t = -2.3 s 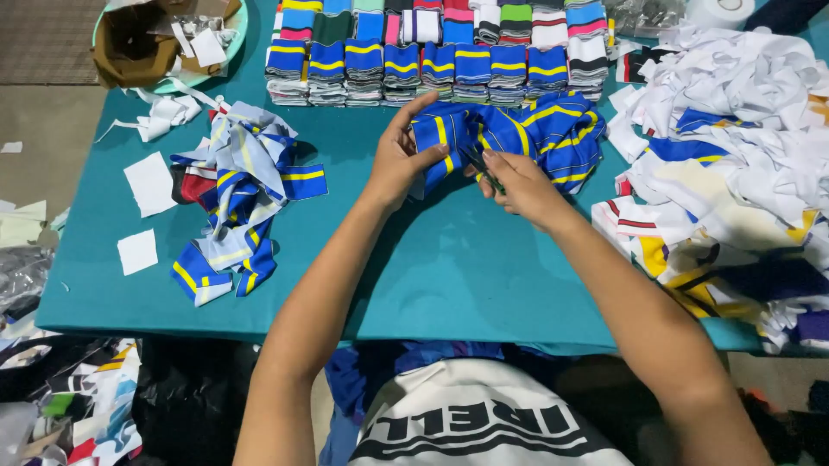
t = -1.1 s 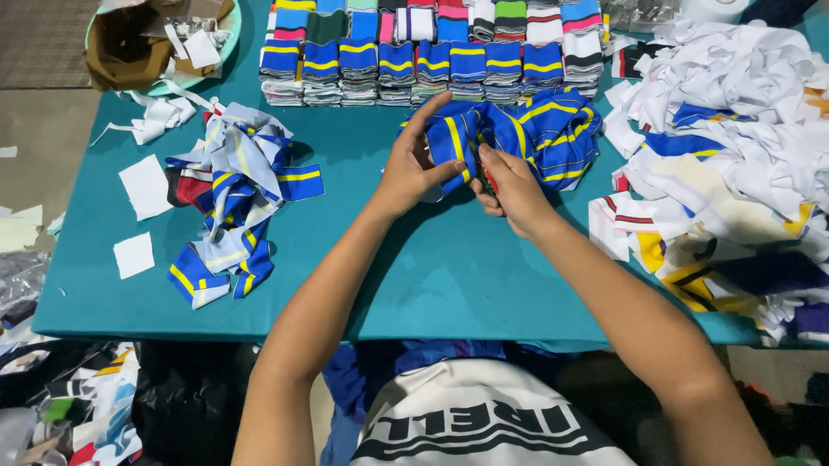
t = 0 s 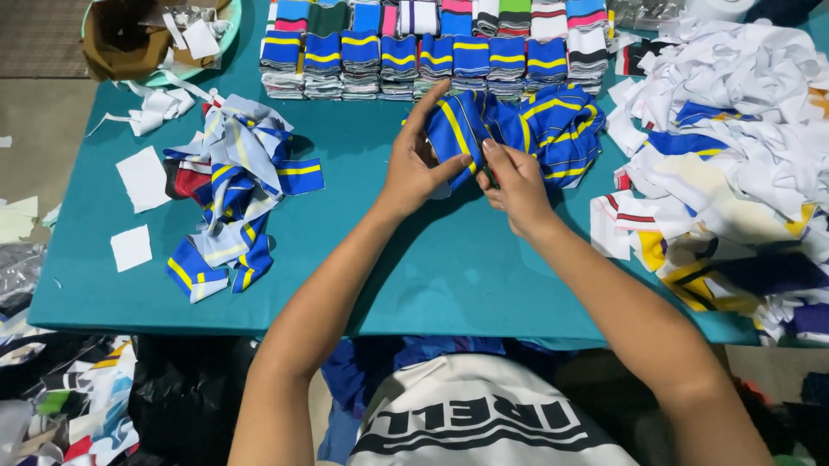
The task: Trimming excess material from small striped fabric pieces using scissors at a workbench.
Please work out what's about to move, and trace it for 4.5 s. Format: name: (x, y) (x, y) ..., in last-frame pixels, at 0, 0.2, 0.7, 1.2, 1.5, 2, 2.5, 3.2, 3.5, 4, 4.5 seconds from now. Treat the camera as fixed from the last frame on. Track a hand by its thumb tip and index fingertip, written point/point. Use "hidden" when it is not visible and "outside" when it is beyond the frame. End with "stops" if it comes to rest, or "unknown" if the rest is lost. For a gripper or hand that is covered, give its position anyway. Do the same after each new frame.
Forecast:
left hand: (470, 155)/(446, 86) (470, 154)/(447, 87) (478, 160)/(455, 90) (483, 168)/(462, 93) (482, 167)/(461, 91) (484, 170)/(463, 92) (482, 170)/(462, 90) (485, 174)/(468, 94) (490, 184)/(476, 96) (489, 189)/(482, 99) (474, 152)/(473, 102)
right hand: (485, 145)/(477, 166) (484, 146)/(477, 164) (488, 143)/(482, 165) (493, 140)/(493, 165) (494, 138)/(491, 162) (494, 139)/(487, 161) (494, 139)/(490, 165) (493, 140)/(489, 163) (496, 137)/(489, 160) (498, 136)/(495, 165) (489, 128)/(490, 179)

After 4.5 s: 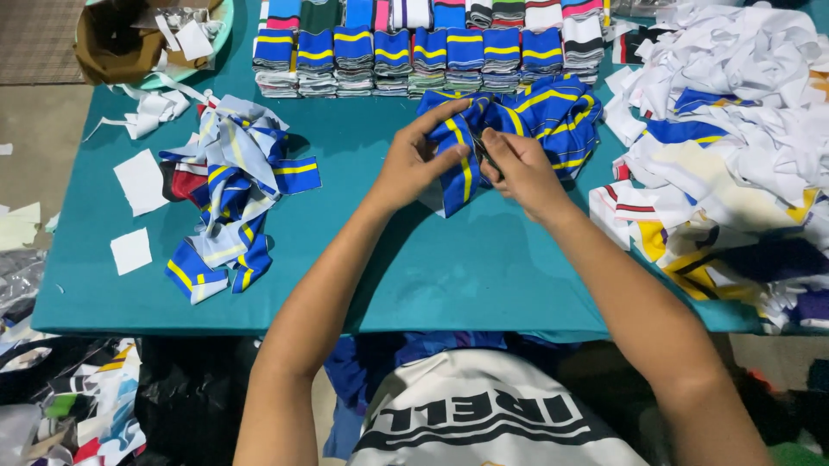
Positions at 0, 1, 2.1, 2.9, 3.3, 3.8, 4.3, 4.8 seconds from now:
red-handled thread snips: (487, 158) (532, 147) (478, 170) (477, 165) (483, 165) (486, 165) (489, 165) (493, 165)
blue fabric sheet with yellow stripes: (525, 128) (506, 150) (522, 138) (524, 137) (525, 137) (526, 137) stops
left hand: (470, 148)/(467, 97) (429, 131)/(446, 116) (460, 152)/(445, 80) (469, 153)/(439, 79) (476, 159)/(447, 81) (479, 162)/(450, 81) (481, 166)/(455, 84) (487, 173)/(465, 90)
right hand: (484, 123)/(487, 175) (517, 157)/(534, 128) (477, 140)/(469, 191) (478, 138)/(479, 180) (484, 135)/(483, 179) (484, 136)/(486, 177) (485, 134)/(478, 170) (491, 130)/(479, 164)

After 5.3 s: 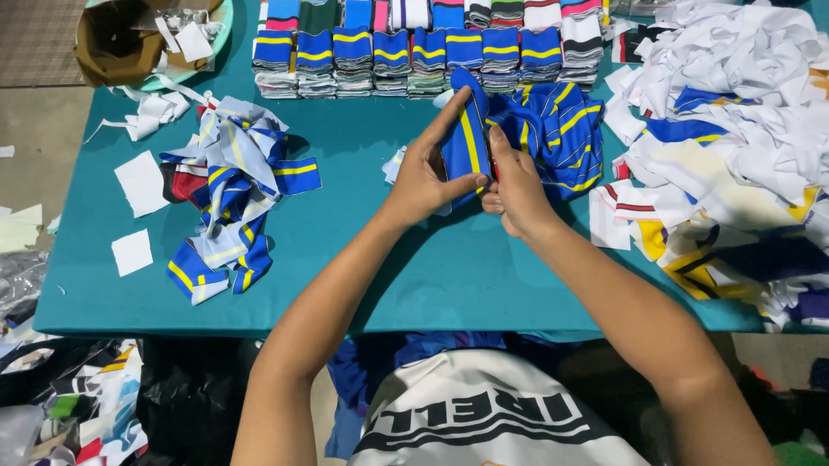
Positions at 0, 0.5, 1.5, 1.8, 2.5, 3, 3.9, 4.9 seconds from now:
red-handled thread snips: (494, 166) (496, 166) (580, 106) (576, 91) (528, 127) (495, 148) (516, 130) (517, 133)
blue fabric sheet with yellow stripes: (531, 137) (534, 138) (510, 128) (516, 139) (501, 147) (528, 128) (502, 150) (504, 144)
left hand: (491, 178)/(466, 86) (491, 181)/(471, 91) (405, 108)/(399, 69) (450, 136)/(450, 126) (444, 142)/(461, 124) (460, 146)/(468, 147) (451, 135)/(464, 113) (436, 117)/(440, 87)
right hand: (491, 125)/(482, 171) (493, 125)/(479, 162) (565, 100)/(560, 91) (560, 97)/(571, 79) (510, 128)/(517, 103) (496, 159)/(492, 145) (492, 132)/(492, 134) (494, 127)/(494, 126)

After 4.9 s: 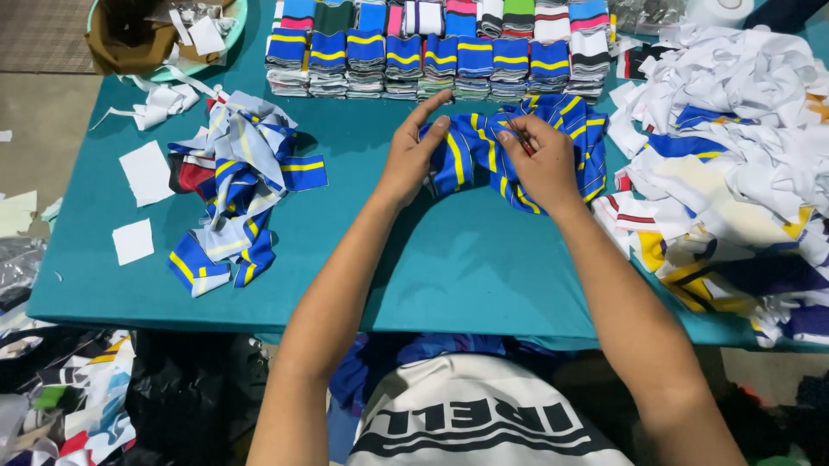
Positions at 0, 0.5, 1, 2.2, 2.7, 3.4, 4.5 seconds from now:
red-handled thread snips: (525, 140) (517, 139) (489, 168) (485, 166) (487, 164) (491, 166) (486, 159)
blue fabric sheet with yellow stripes: (512, 150) (507, 152) (528, 142) (530, 143) stops
left hand: (447, 120)/(452, 91) (451, 128)/(435, 82) (455, 136)/(433, 72) (469, 148)/(450, 78) (475, 158)/(462, 84) (479, 164)/(468, 86) (461, 132)/(460, 98)
right hand: (503, 133)/(503, 132) (497, 134)/(489, 144) (491, 137)/(480, 191) (484, 146)/(487, 171) (486, 143)/(488, 173) (489, 143)/(491, 173) (488, 141)/(481, 171)

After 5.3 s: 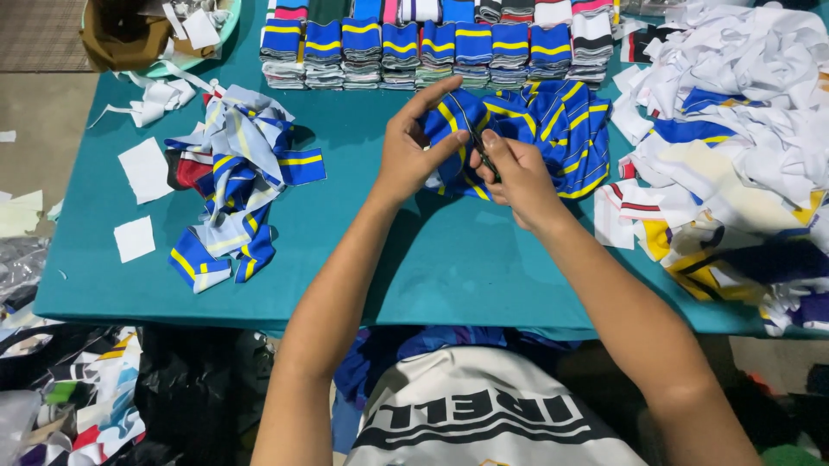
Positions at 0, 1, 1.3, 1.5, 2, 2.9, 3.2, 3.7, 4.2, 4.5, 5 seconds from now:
red-handled thread snips: (484, 157) (481, 151) (484, 152) (484, 153) (487, 152) (484, 155) (483, 153) (487, 149) (496, 144) (490, 150) (481, 167)
blue fabric sheet with yellow stripes: (538, 132) (538, 133) (539, 133) (539, 133) (543, 133) (543, 133) (541, 132) (546, 133) (522, 160) stops
blue strip with one yellow stripe: hidden hidden hidden hidden hidden hidden hidden hidden (453, 148) (446, 140) (422, 146)
left hand: (466, 131)/(459, 82) (470, 138)/(456, 80) (477, 144)/(466, 83) (475, 143)/(463, 80) (478, 149)/(464, 78) (476, 141)/(462, 80) (477, 143)/(463, 80) (478, 147)/(467, 86) (474, 139)/(460, 83) (461, 123)/(444, 73) (373, 91)/(358, 65)
right hand: (485, 133)/(473, 165) (484, 137)/(477, 165) (487, 134)/(483, 163) (486, 135)/(479, 164) (488, 134)/(484, 160) (486, 134)/(481, 163) (485, 134)/(483, 162) (491, 130)/(489, 165) (506, 119)/(479, 150) (452, 163)/(463, 140) (449, 199)/(444, 185)

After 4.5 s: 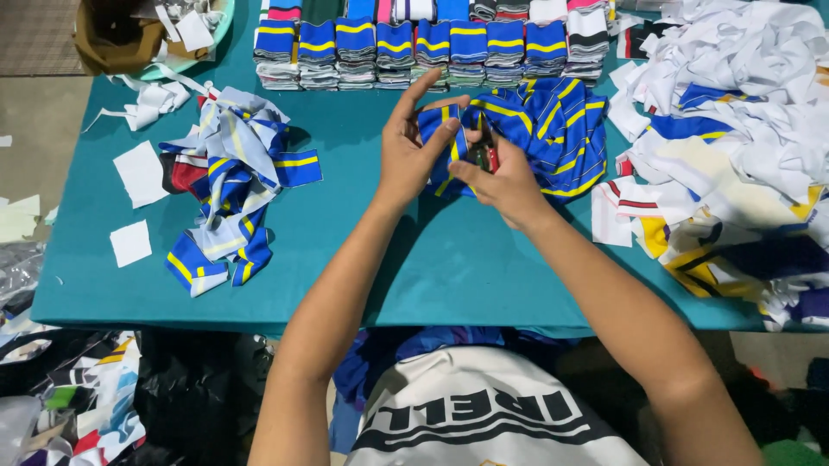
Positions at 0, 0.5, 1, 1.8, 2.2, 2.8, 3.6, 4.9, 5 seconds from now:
red-handled thread snips: (487, 149) (478, 166) (558, 124) (655, 72) (667, 73) (559, 108) (562, 110) (532, 136) (521, 141)
blue strip with one yellow stripe: (443, 140) (419, 146) (404, 130) (419, 114) (421, 118) (477, 124) (497, 133) (475, 131) (475, 134)
left hand: (457, 122)/(439, 72) (369, 91)/(353, 64) (250, 108)/(225, 92) (218, 125)/(190, 116) (223, 125)/(192, 114) (441, 142)/(431, 85) (493, 159)/(493, 110) (472, 169)/(497, 106) (474, 176)/(494, 106)
right hand: (449, 163)/(460, 140) (447, 199)/(441, 184) (528, 158)/(541, 139) (609, 87)/(625, 95) (617, 80)/(634, 84) (506, 132)/(510, 83) (515, 105)/(541, 133) (478, 150)/(498, 160) (472, 154)/(479, 106)

